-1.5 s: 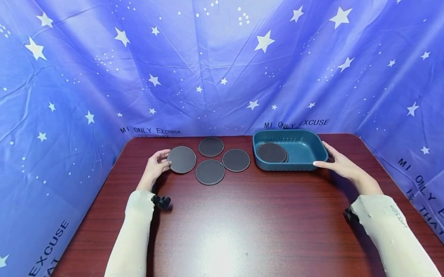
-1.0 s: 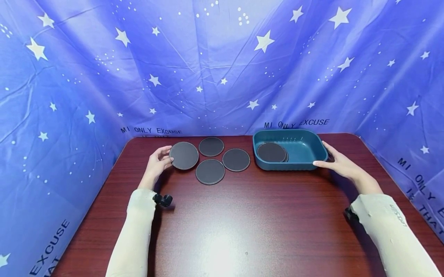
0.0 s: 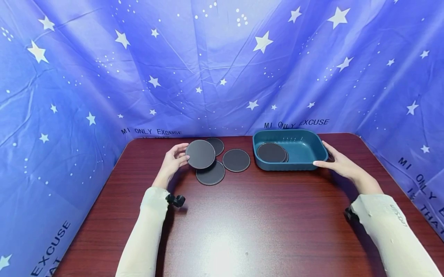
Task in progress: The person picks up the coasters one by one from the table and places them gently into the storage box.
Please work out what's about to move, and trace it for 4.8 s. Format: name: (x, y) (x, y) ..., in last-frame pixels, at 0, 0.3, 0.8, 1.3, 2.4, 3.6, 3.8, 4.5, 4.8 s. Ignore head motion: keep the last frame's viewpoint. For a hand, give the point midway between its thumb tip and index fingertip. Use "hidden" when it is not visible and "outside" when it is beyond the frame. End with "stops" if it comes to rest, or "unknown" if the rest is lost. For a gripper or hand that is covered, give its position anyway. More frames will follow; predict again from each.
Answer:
round black coaster: (201, 154) (206, 154) (215, 152) (226, 149) (245, 145) (271, 153) stops
left hand: (190, 151) (197, 150) (206, 148) (217, 145) (237, 141) (249, 143) (242, 141) (220, 143) (211, 146)

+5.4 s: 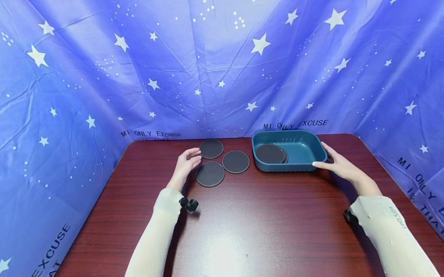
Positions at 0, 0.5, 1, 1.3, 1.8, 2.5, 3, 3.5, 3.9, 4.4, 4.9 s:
round black coaster: (210, 174) (210, 174) (210, 174) (210, 174) (210, 174) (210, 174) (209, 173) (205, 165) (202, 163) (203, 162) (206, 160)
left hand: (202, 153) (199, 157) (200, 161) (201, 164) (205, 168) (209, 174) (209, 174) (201, 167) (195, 163) (195, 162) (198, 160)

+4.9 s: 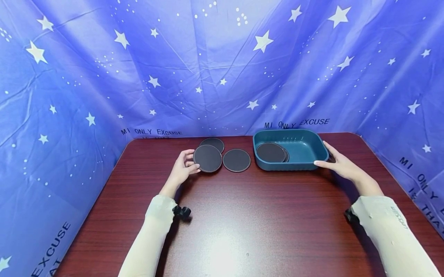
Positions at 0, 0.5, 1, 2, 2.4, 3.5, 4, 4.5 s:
round black coaster: (207, 158) (212, 156) (217, 153) (230, 149) (237, 149) (258, 146) (263, 146) (265, 149)
left hand: (198, 159) (202, 157) (208, 154) (221, 150) (228, 149) (251, 145) (257, 144) (260, 143)

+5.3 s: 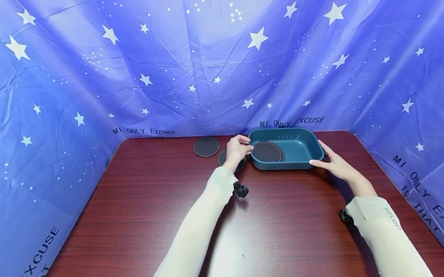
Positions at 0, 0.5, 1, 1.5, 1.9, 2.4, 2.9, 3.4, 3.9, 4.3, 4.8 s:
left hand: (255, 144) (255, 145) (245, 145) (229, 140) (217, 138) (205, 140) (203, 145) (207, 146) (208, 144) (207, 145) (204, 143)

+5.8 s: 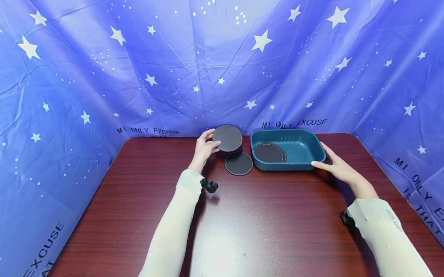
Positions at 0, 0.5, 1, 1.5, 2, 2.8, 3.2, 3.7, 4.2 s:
round black coaster: (227, 138) (239, 139) (251, 139) (264, 141) (268, 147) (271, 151) (271, 151) stops
left hand: (221, 136) (233, 136) (245, 135) (258, 135) (265, 138) stops

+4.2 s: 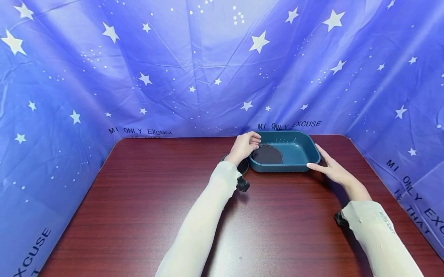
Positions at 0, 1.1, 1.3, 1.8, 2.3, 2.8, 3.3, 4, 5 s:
round black coaster: (236, 165) (236, 165) (236, 165) (236, 165) (236, 165) (236, 166) (236, 166) (234, 165) (232, 156)
left hand: (263, 142) (243, 142) (239, 144) (234, 149) (233, 156) (235, 165) (236, 165) (232, 161) (225, 151)

